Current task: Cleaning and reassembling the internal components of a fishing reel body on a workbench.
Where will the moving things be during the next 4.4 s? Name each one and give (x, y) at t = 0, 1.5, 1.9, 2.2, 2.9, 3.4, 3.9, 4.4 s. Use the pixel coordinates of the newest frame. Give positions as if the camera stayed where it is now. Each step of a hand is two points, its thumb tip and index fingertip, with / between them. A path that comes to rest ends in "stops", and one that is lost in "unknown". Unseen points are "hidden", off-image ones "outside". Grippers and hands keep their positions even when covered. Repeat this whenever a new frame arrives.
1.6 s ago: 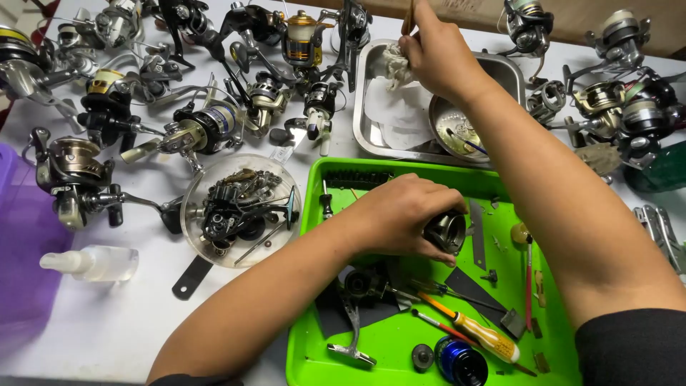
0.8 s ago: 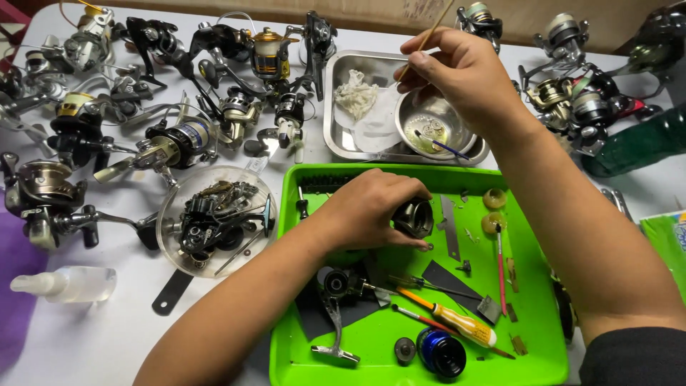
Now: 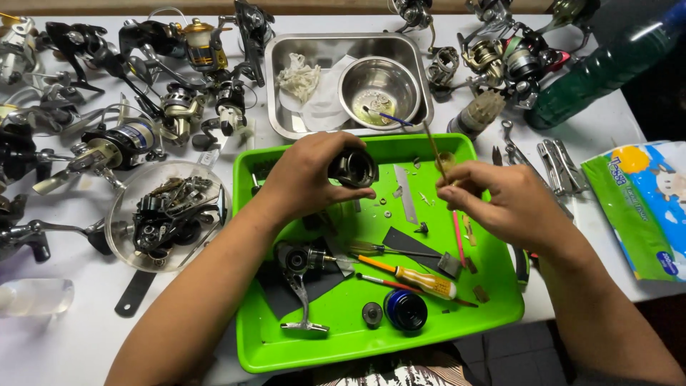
crumpled stained tissue: (298, 78) (298, 78) (298, 78) (306, 32) (473, 148) (427, 164) (379, 179) (372, 176)
left hand: (371, 198)/(361, 149) (371, 194)/(367, 152) (365, 184)/(363, 146) (365, 185)/(364, 147) (370, 182)/(360, 134) (365, 182)/(366, 138) (364, 197)/(373, 156) (367, 197)/(370, 161)
right hand: (444, 198)/(441, 190) (348, 47)/(343, 42) (317, 63)/(313, 66) (319, 11)/(303, 6) (498, 108)/(485, 98) (414, 147)/(413, 129) (383, 176)/(373, 175) (386, 187)/(378, 188)

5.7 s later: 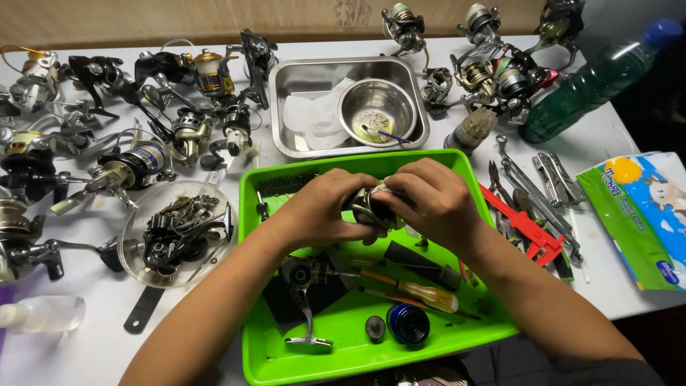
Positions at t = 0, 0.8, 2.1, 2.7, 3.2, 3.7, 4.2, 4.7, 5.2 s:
dark metal reel rotor with bail wire: (371, 207) (371, 196) (360, 185) (358, 176) (346, 186) (361, 179) (362, 178) (358, 172) (347, 168)
crumpled stained tissue: (386, 198) (404, 216) (373, 212) (360, 209) (355, 221) (373, 198) (407, 175) (381, 195) (327, 47)
left hand: (378, 232)/(381, 190) (374, 205)/(379, 169) (365, 171)/(371, 159) (359, 162)/(358, 155) (362, 166)/(361, 157) (367, 172)/(362, 153) (366, 195)/(363, 153) (363, 187)/(360, 147) (369, 182)/(338, 154)
right hand: (377, 188)/(385, 183) (386, 188)/(396, 179) (377, 197)/(372, 193) (371, 201)/(362, 188) (367, 189)/(355, 176) (382, 188)/(373, 190) (415, 155)/(403, 152) (388, 180)/(386, 181) (343, 26)/(331, 19)

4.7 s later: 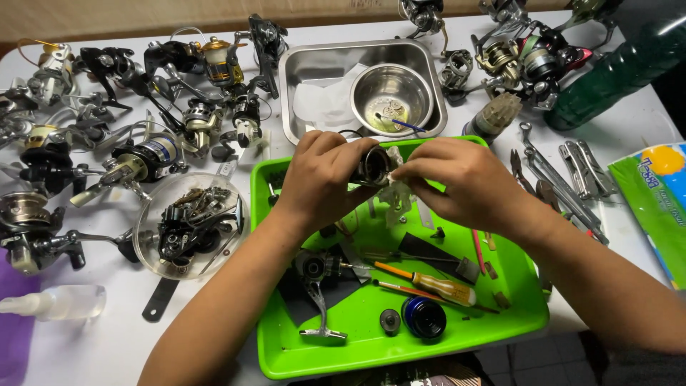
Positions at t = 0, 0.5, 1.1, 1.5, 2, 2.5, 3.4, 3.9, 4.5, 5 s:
dark metal reel rotor with bail wire: (371, 165) (360, 161) (373, 186) (383, 207) (385, 210) (387, 209) (386, 204) stops
crumpled stained tissue: (394, 191) (339, 33) (322, 74) stops
left hand: (377, 180)/(374, 140) (382, 175)/(350, 147) (390, 200)/(370, 160) (394, 222)/(393, 180) (396, 219)/(397, 182) (391, 217)/(397, 182) (391, 213)/(395, 176) stops
right hand: (402, 174)/(400, 175) (356, 9)/(343, 2) (362, 65)/(407, 86) (413, 208)/(407, 177) (405, 225)/(401, 205) (407, 217)/(407, 201) (406, 212)/(407, 198) (406, 212)/(410, 194) (405, 213)/(406, 195) (404, 215)/(404, 196)

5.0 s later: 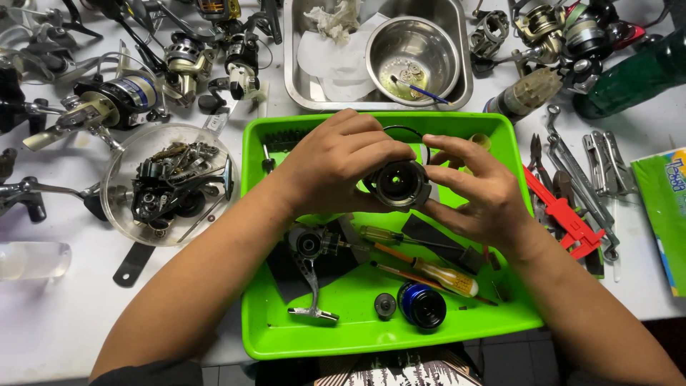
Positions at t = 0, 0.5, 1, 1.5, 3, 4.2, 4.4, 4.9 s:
dark metal reel rotor with bail wire: (398, 181) (397, 182) (397, 181) (398, 181) (437, 163) (525, 196) (520, 196) (349, 314)
reel body with shaft and silver foot: (310, 243) (310, 243) (310, 243) (310, 243) (310, 243) (319, 250) (304, 238) (188, 115)
left hand: (401, 193)/(411, 154) (402, 193)/(412, 153) (402, 190)/(412, 150) (401, 193)/(410, 151) (410, 196)/(413, 112) (319, 259)/(318, 239) (312, 251)/(320, 215) (176, 117)/(204, 82)
right hand: (416, 195)/(419, 175) (416, 193)/(418, 174) (412, 195)/(417, 173) (417, 196)/(420, 174) (451, 174)/(456, 146) (546, 197)/(532, 149) (533, 191)/(519, 147) (318, 294)/(346, 272)

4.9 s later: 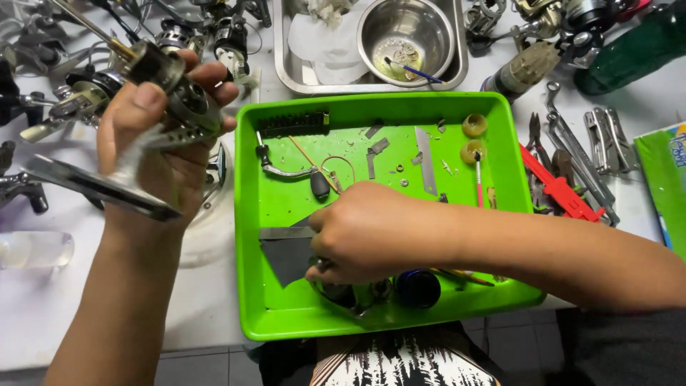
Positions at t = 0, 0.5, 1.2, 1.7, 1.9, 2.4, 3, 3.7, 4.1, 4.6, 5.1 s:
dark metal reel rotor with bail wire: (345, 292) (324, 285) stops
reel body with shaft and silver foot: (175, 94) (344, 82) (385, 135) (385, 140) (385, 140) (385, 141) (368, 124) (375, 135) (377, 138) (378, 139) (383, 136)
left hand: (159, 94)/(190, 61) (338, 64)/(369, 84) (394, 152)/(400, 115) (386, 162)/(399, 126) (386, 160)/(399, 126) (386, 161)/(399, 129) (382, 143)/(386, 94) (385, 153)/(390, 105) (386, 154)/(391, 109) (386, 154)/(391, 108) (387, 149)/(398, 104)
right hand: (315, 273)/(342, 252) (349, 258)/(367, 230) (410, 149)/(401, 116) (402, 154)/(398, 117) (400, 153)/(398, 118) (400, 155)/(401, 122) (422, 148)/(459, 70) (415, 133)/(418, 129) (415, 136)/(419, 133) (416, 135)/(421, 134) (418, 134)/(423, 129)

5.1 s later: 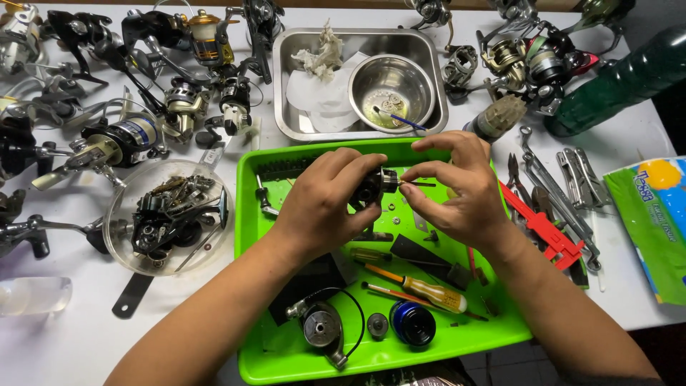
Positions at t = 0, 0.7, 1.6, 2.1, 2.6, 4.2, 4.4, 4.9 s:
reel body with shaft and silver foot: (372, 186) (382, 193) (357, 172) (280, 132) (300, 133) (320, 132) (323, 135) (349, 164)
crumpled stained tissue: (319, 56) (319, 56) (319, 56) (319, 56) hidden (302, 58) stops
left hand: (376, 194)/(384, 156) (377, 184)/(389, 181) (373, 176)/(353, 156) (299, 136)/(273, 114) (317, 136)/(300, 128) (290, 123)/(325, 122) (292, 125)/(322, 120) (337, 158)/(357, 128)
right hand: (404, 182)/(408, 177) (414, 189)/(417, 186) (457, 170)/(473, 128) (420, 125)/(419, 99) unknown

